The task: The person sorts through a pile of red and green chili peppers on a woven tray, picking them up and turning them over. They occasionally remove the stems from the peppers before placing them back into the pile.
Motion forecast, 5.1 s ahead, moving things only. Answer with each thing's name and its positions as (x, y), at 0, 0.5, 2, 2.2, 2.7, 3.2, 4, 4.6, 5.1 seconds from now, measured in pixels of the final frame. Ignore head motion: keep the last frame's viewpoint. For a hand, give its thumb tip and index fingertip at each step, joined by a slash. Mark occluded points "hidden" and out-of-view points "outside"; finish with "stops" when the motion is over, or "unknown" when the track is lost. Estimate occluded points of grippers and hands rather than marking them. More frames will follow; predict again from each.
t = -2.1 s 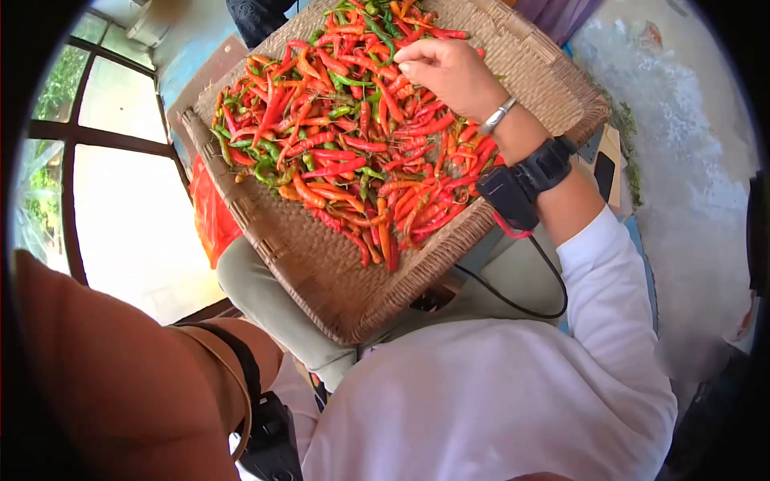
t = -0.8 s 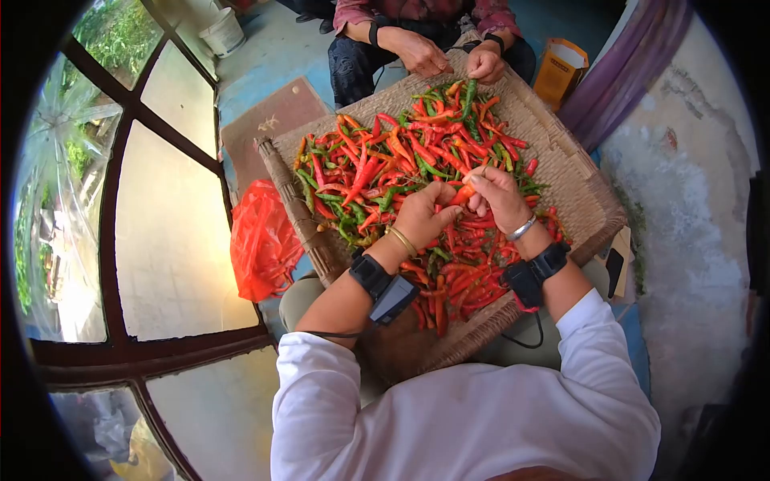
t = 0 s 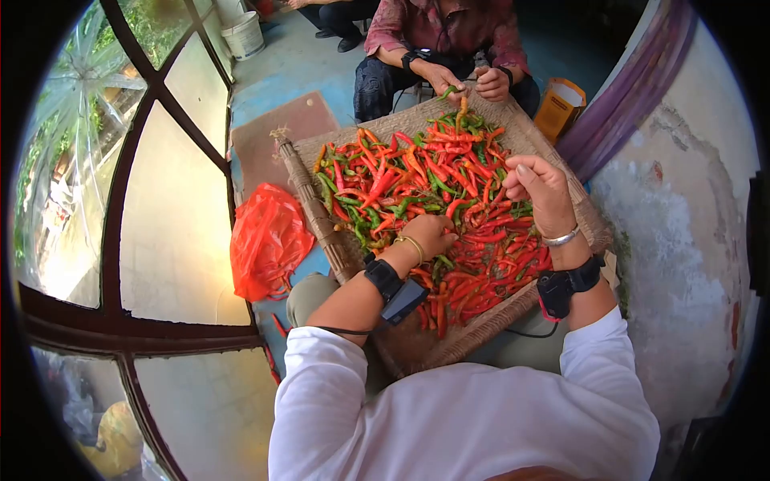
curved red chili pepper: (454, 207) (454, 207) (473, 207) (474, 206) (471, 208) (468, 210) (459, 219) (454, 220) (468, 226)
slender orange chili pepper: hidden hidden hidden hidden hidden (407, 184) (407, 184) (403, 174) (464, 215)
left hand: (452, 235)/(445, 228) (425, 217)/(422, 208) (489, 277)/(501, 211) (390, 293)/(408, 230) (380, 221)/(391, 173) (305, 268)/(317, 220) (382, 214)/(382, 170) (401, 194)/(391, 189) (469, 238)/(458, 226)
right hand: (519, 165)/(507, 162) (471, 213)/(464, 212) (495, 196)/(488, 198) (497, 196)/(490, 199) unknown

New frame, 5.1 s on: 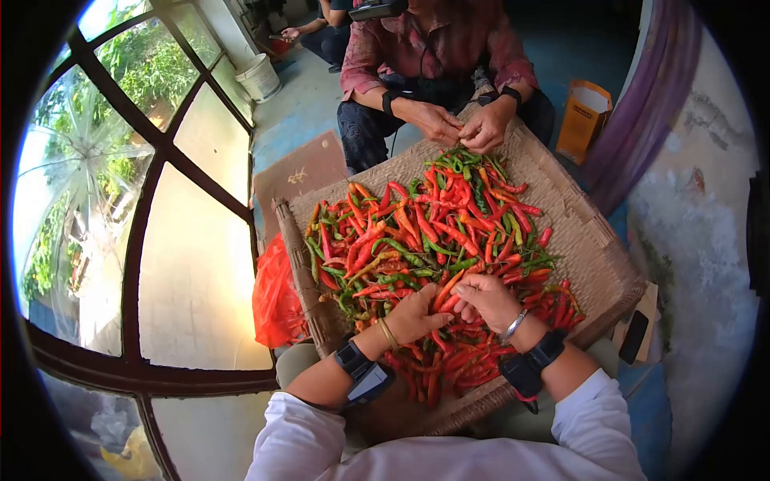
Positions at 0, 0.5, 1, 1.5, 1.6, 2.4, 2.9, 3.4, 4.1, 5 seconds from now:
slender orange chili pepper: (448, 289) (430, 264) (461, 292) hidden hidden hidden hidden hidden hidden hidden
green chili pepper: hidden hidden hidden hidden hidden (452, 302) (411, 284) (446, 277) hidden hidden
left hand: (452, 316)/(442, 300) (426, 282)/(434, 283) (454, 319)/(454, 316) (398, 287)/(400, 269) (395, 288)/(398, 271) (446, 319)/(448, 314) (429, 282)/(428, 279) (435, 285)/(437, 283) (417, 320)/(425, 308) (442, 316)/(443, 295)
right hand: (459, 287)/(454, 295) (506, 229)/(501, 215) (468, 273)/(463, 284) (492, 248)/(483, 241) (478, 265)/(468, 261) (458, 283)/(452, 290) (442, 309)/(439, 295) (465, 283)/(455, 279) (448, 315)/(444, 305) (464, 282)/(465, 300)

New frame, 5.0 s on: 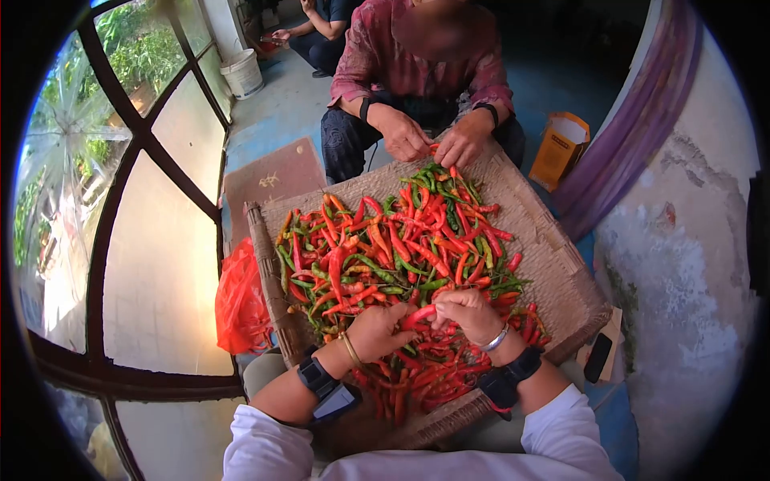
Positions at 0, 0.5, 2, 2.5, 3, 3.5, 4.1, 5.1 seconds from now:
long red chili pepper: hidden hidden hidden hidden hidden (375, 339) (393, 343) (370, 335)
left hand: (415, 335)/(416, 314) (381, 295)/(381, 284) (420, 341)/(415, 331) (376, 312)/(375, 295) (389, 323)/(391, 316) (387, 319)/(390, 296) (376, 316)/(379, 312) (361, 293)/(376, 296)
right hand: (439, 303)/(438, 320) (439, 299)/(429, 296) (432, 301)/(426, 309) (465, 270)/(456, 263) (433, 311)/(424, 308) (389, 356)/(386, 346) (394, 359)/(389, 352) (397, 314)/(395, 309)

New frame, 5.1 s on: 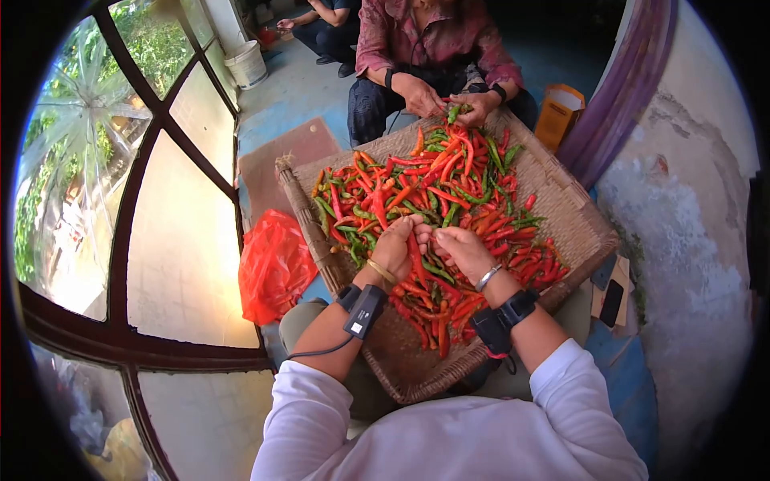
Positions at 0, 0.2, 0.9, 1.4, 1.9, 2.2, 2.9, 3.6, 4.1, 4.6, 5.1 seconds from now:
small red chili pepper: hidden hidden hidden (448, 254) (447, 229) hidden hidden hidden hidden hidden hidden
brownish-orange chili pepper: hidden hidden hidden hidden hidden hidden hidden hidden hidden (406, 248) (427, 235)
left hand: (406, 217)/(420, 220) (405, 213)/(420, 215) (444, 250)/(446, 243) (433, 261)/(438, 246) (436, 229)/(435, 219) (394, 217)/(387, 207) (414, 223)/(411, 210) (447, 248)/(449, 235) (447, 243)/(444, 232) (399, 206)/(399, 218) (418, 203)/(422, 214)
right hand: (441, 231)/(437, 233) (415, 262)/(415, 276) (464, 215)/(463, 207) (446, 259)/(451, 252) (461, 229)/(452, 224) (476, 214)/(476, 200) (459, 229)/(452, 227) (463, 226)/(462, 219) (469, 223)/(461, 232) (481, 212)/(469, 207) (432, 249)/(422, 257)

